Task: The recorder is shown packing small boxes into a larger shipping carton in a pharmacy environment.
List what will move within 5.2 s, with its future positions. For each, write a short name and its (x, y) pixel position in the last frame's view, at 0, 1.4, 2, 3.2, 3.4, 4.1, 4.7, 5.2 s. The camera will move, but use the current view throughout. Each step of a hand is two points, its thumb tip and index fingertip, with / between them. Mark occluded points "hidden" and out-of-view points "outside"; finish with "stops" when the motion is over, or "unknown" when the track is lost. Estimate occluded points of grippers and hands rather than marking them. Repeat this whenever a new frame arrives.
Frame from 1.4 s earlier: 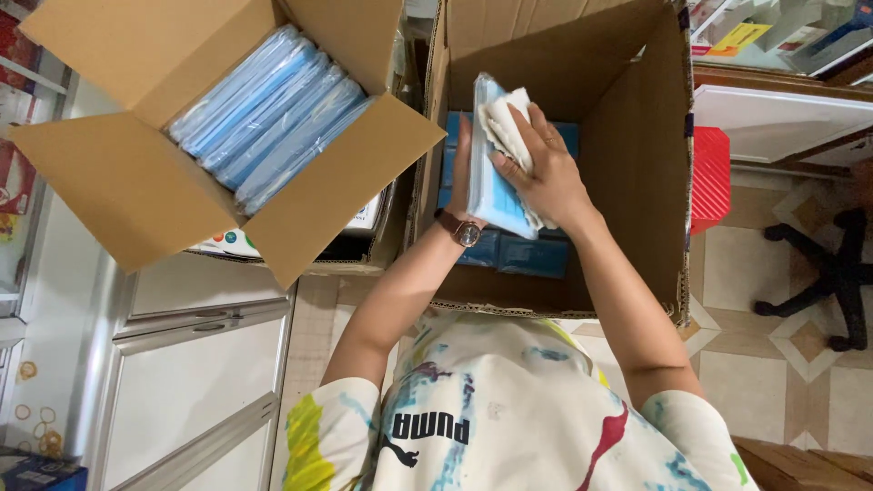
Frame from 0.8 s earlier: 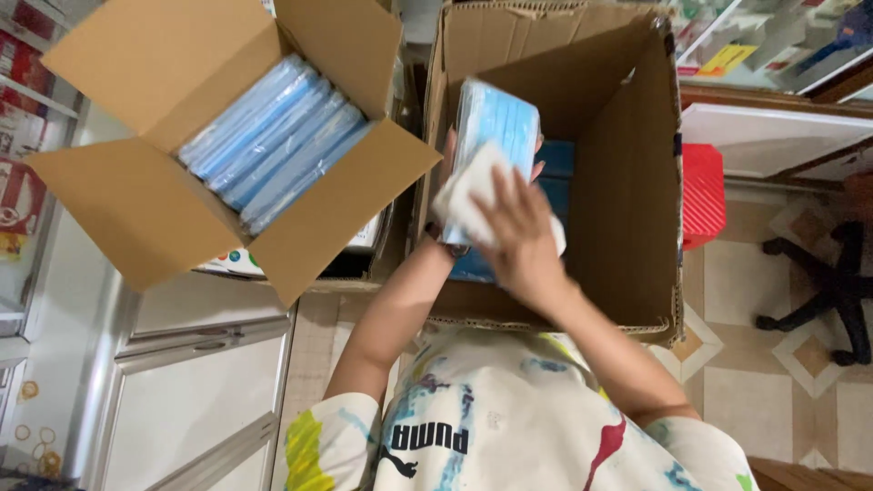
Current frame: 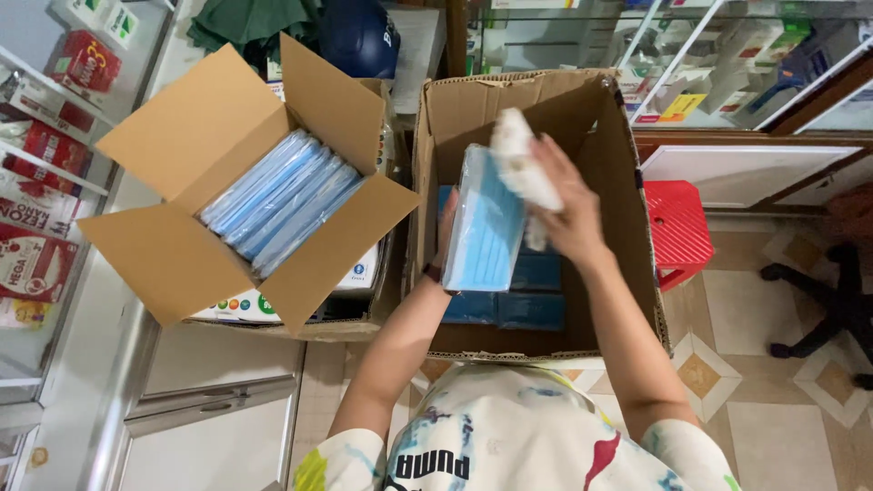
light blue face mask pack: (484, 221) (496, 201) (508, 212) (522, 225) stops
white cloth: (522, 166) (571, 263) (541, 205) (580, 231) stops
left hand: (449, 190)/(501, 177) (473, 201)/(496, 183) (484, 206)/(519, 196) (513, 228)/(500, 185) (513, 227)/(502, 189) (506, 224)/(503, 188) (511, 226)/(506, 205) (510, 226)/(504, 205)
right hand: (529, 203)/(531, 149) (574, 260)/(563, 252) (546, 244)/(526, 197) (554, 237)/(554, 226) stops

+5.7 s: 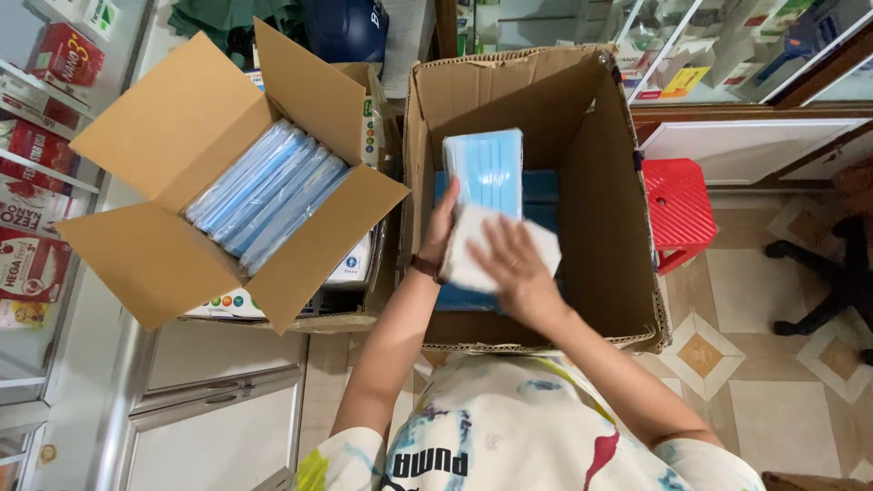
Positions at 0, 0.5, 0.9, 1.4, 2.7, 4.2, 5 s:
light blue face mask pack: (484, 191) (505, 229) (487, 193) (486, 192) (226, 149) (260, 157) (271, 149)
white cloth: (498, 250) (510, 160) (485, 257) (546, 241) (528, 251) (539, 256) (535, 263)
left hand: (452, 180)/(486, 170) (480, 195)/(510, 182) (443, 176)/(482, 170) (462, 187)/(484, 172) (190, 130)/(161, 100) (232, 223)/(259, 166) (274, 182)/(272, 127)
right hand: (509, 276)/(479, 237) (508, 199)/(494, 147) (500, 281)/(453, 261) (544, 249)/(544, 235) (540, 249)/(532, 238) (549, 253)/(542, 247) (547, 264)/(539, 251)

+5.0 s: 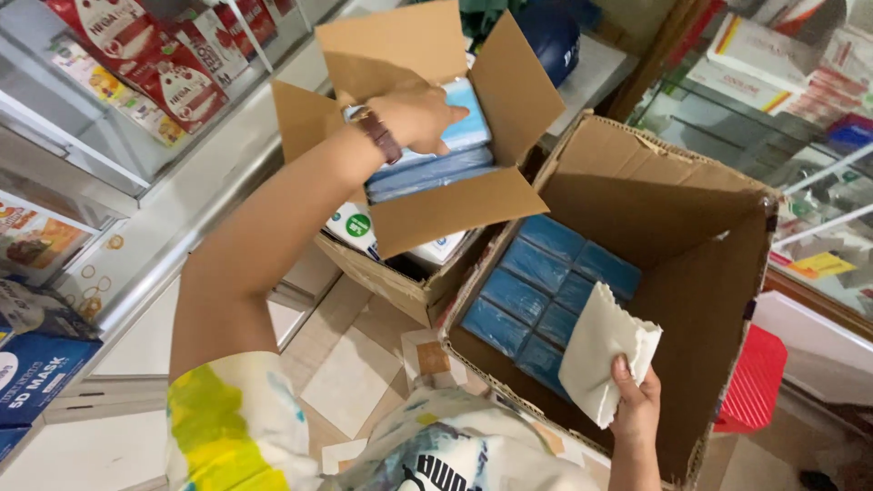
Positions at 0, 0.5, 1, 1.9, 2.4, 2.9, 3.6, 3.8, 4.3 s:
light blue face mask pack: (443, 123) (416, 123) stops
bright blue face mask pack: (533, 265) (533, 265) (533, 265) (539, 272) (618, 272) (617, 251) (614, 235) (621, 230) (616, 224)
white cloth: (607, 352) (698, 395) (707, 413) (700, 437) (668, 396) (713, 318) (636, 235) (622, 243) (583, 268)
left hand: (443, 152)/(468, 109) (560, 336)/(570, 333) (562, 289)/(562, 280) (538, 272)/(532, 279) (608, 262)/(608, 265) (599, 241)/(615, 243) (587, 219)/(617, 232) (583, 217)/(614, 228) (581, 199)/(628, 214)
right hand: (620, 361)/(617, 344) (706, 403)/(715, 387) (715, 430)/(713, 424) (712, 454)/(708, 451) (690, 403)/(679, 400) (729, 329)/(729, 315) (614, 269)/(638, 235) (599, 278)/(626, 241) (562, 307)/(550, 253)

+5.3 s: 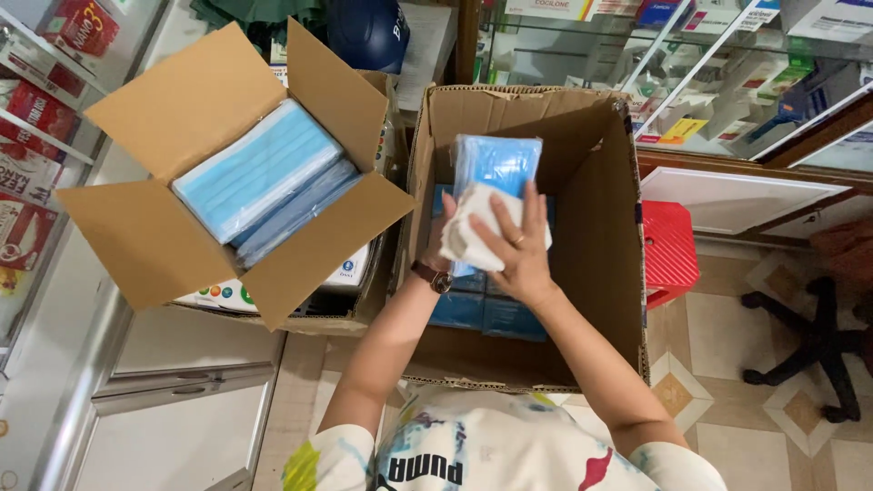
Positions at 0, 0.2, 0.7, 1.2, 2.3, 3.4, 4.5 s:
bright blue face mask pack: (494, 184) (494, 198) (499, 245) (482, 190) (484, 203) (468, 208) (497, 226)
white cloth: (488, 226) (503, 209) (529, 180) (494, 258) (473, 271) (496, 236) (569, 238)
left hand: (444, 193)/(502, 197) (472, 206)/(501, 201) (500, 218)/(516, 215) (463, 194)/(488, 178) (458, 178)/(510, 167) (464, 187)/(509, 179) (502, 215)/(521, 213)
right hand: (480, 262)/(467, 225) (506, 238)/(496, 204) (525, 211)/(525, 170) (508, 290)/(470, 268) (465, 308)/(444, 270) (504, 276)/(503, 226) (578, 223)/(569, 215)

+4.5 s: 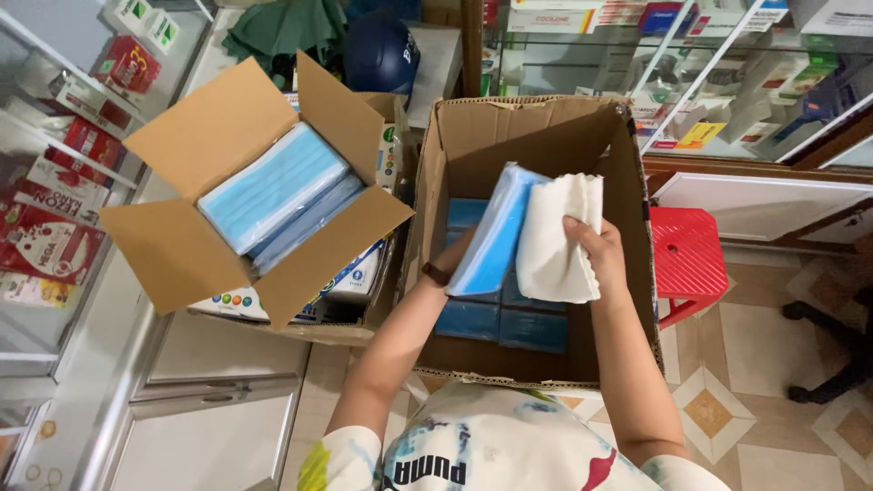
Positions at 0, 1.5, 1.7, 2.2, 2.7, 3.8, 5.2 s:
bright blue face mask pack: (494, 232) (205, 226) (209, 227) (239, 224) (233, 232) (220, 258) (38, 408)
white cloth: (561, 239) (535, 238) (533, 237) (525, 248) (525, 256) (418, 172) (417, 185)
left hand: (497, 220)/(517, 218) (273, 191)/(267, 150) (270, 196)/(272, 138) (278, 196)/(285, 156) (309, 245)/(308, 180) (293, 267)/(306, 188) (246, 332)/(204, 244)
right hand: (569, 223)/(560, 217) (543, 222)/(536, 214) (542, 222)/(535, 217) (532, 230)/(523, 224) (531, 237)/(524, 234) (382, 159)/(375, 116) (395, 197)/(325, 174)

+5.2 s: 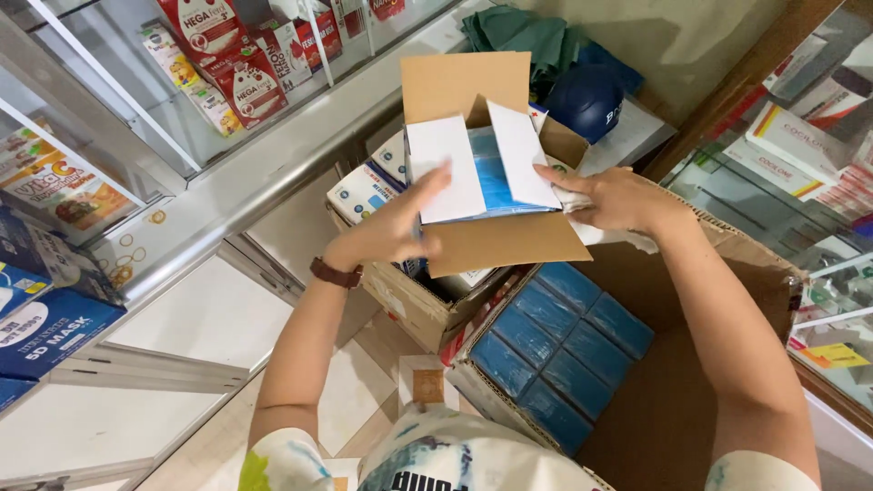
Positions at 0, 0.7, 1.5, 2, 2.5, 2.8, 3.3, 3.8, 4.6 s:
white cloth: (600, 225) (604, 235) (565, 273) (551, 266) (520, 288) (512, 271) (492, 228) (278, 207) (427, 136)
small "Thank you" mask box: (483, 170) (490, 175) (488, 190) (493, 184) (479, 170) (465, 178) (405, 142) (175, 192) (325, 90)
left hand: (430, 233)/(433, 153) (451, 282)/(468, 184) (447, 175)/(388, 97) (434, 178)/(446, 153) (429, 159)/(431, 148) (419, 164)/(424, 154) (326, 197)/(321, 167) (147, 235)/(127, 224) (293, 116)/(278, 90)
right hand: (572, 221)/(537, 167) (575, 230)/(540, 182) (550, 269)/(521, 207) (543, 262)/(526, 200) (517, 258)/(563, 203) (514, 234)/(527, 196) (492, 193)/(491, 126) (234, 179)/(235, 128) (426, 90)/(429, 60)

